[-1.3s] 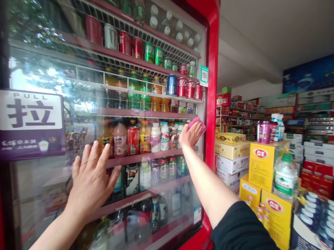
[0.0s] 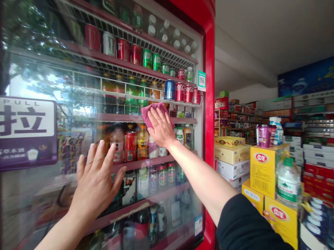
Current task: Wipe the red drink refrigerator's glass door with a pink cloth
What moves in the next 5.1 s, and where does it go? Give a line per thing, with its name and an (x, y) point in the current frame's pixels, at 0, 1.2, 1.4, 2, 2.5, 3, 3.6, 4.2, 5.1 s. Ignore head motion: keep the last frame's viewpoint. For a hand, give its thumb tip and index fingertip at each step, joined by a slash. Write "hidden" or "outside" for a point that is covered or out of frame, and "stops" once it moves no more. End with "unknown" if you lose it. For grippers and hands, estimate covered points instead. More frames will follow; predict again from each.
pink cloth: (156, 115) (119, 111) (141, 114) (128, 105) (99, 152) (53, 94) (42, 175) (40, 170) (139, 172)
left hand: (123, 167)/(115, 144) (101, 167)/(87, 141) (74, 173)/(56, 143) outside outside outside outside outside outside
right hand: (148, 127)/(146, 113) (106, 124)/(104, 106) (130, 126)/(133, 109) (115, 115)/(122, 99) (93, 174)/(77, 161) (29, 110)/(21, 85) (1, 215)/outside (4, 202)/outside (128, 179)/(140, 162)

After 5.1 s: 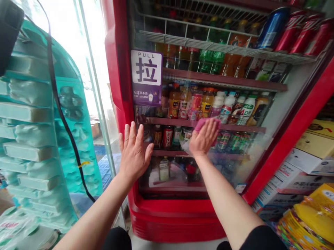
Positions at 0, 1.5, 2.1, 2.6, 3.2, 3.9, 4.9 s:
pink cloth: (207, 127) (188, 131) (212, 127) (209, 163) (189, 172) (189, 177) (170, 117)
left hand: (152, 144)/(143, 125) (189, 146)/(186, 125) (190, 148)/(185, 127) (209, 153)/(202, 149) (190, 163)/(187, 163) (187, 165)/(187, 165) (177, 128)/(161, 111)
right hand: (196, 130)/(208, 119) (179, 140)/(174, 128) (201, 131)/(203, 119) (222, 150)/(210, 146) (235, 152)/(236, 133) (230, 166)/(220, 170) (164, 130)/(163, 116)

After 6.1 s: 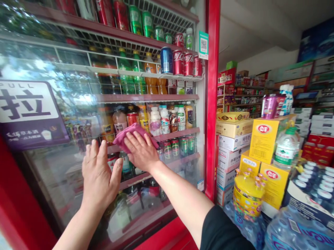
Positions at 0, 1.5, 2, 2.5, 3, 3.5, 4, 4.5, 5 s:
pink cloth: (134, 138) (8, 83) (63, 171) (57, 161) (12, 92) (118, 84) (5, 75) (149, 85) (79, 117)
left hand: (121, 159)/(104, 141) outside (5, 228)/outside (10, 227)/outside (32, 193)/outside (34, 178)/outside (30, 173)/outside (81, 156)/(51, 131) (87, 155)/(54, 129)
right hand: (128, 153)/(123, 139) outside (41, 200)/(31, 182) (34, 189)/(19, 170) outside (110, 92)/(114, 70) outside (142, 90)/(147, 71) (63, 133)/(54, 114)

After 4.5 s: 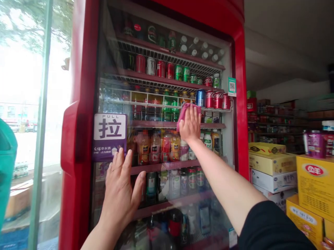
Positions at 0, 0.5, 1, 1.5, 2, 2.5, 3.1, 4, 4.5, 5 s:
pink cloth: (189, 116) (138, 138) (206, 131) (150, 132) (209, 117) (182, 134) (230, 120) (191, 144) (231, 148) (186, 160)
left hand: (142, 172)/(131, 150) (148, 173)/(137, 149) (153, 174)/(144, 150) (155, 159)/(143, 139) (167, 155)/(158, 135) (188, 152)/(183, 132) (189, 158)/(183, 140) (193, 167)/(186, 147) (186, 169)/(179, 149) (190, 175)/(183, 154)
right hand: (183, 120)/(188, 105) (127, 150)/(125, 135) (197, 133)/(206, 124) (143, 146)/(138, 131) (201, 125)/(206, 112) (177, 146)/(171, 134) (223, 125)/(230, 114) (187, 158)/(185, 144) (223, 150)/(232, 142) (181, 174)/(176, 161)

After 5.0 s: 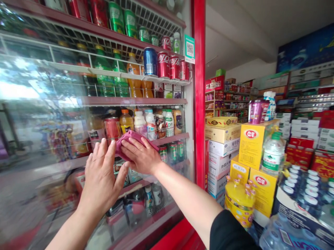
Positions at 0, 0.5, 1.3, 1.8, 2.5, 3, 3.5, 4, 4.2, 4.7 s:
pink cloth: (135, 144) (191, 140) (154, 132) (77, 155) (52, 97) outside (38, 198) (67, 167) (5, 194) (149, 146)
right hand: (127, 162)/(119, 148) (183, 142)/(192, 135) (143, 144)/(148, 128) (63, 177)/(46, 158) (32, 113)/(34, 84) outside (19, 228)/outside (40, 188)/(47, 163) outside (137, 154)/(147, 140)

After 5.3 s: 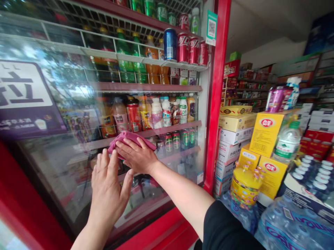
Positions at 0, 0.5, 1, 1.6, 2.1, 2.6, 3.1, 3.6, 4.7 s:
pink cloth: (130, 144) (193, 120) (156, 136) (205, 110) (205, 132) (196, 101) (204, 94) (155, 98) (108, 76)
left hand: (132, 171)/(116, 150) (152, 161)/(141, 143) (162, 157)/(150, 139) (165, 157)/(156, 140) (165, 162)/(157, 144) (161, 157)/(152, 140) unknown
right hand: (124, 160)/(114, 149) (184, 126)/(190, 115) (151, 151)/(144, 142) (197, 116)/(203, 105) (197, 139)/(205, 129) (187, 108)/(194, 96) (196, 99)/(203, 89) (149, 115)/(140, 100) (95, 89)/(89, 62)

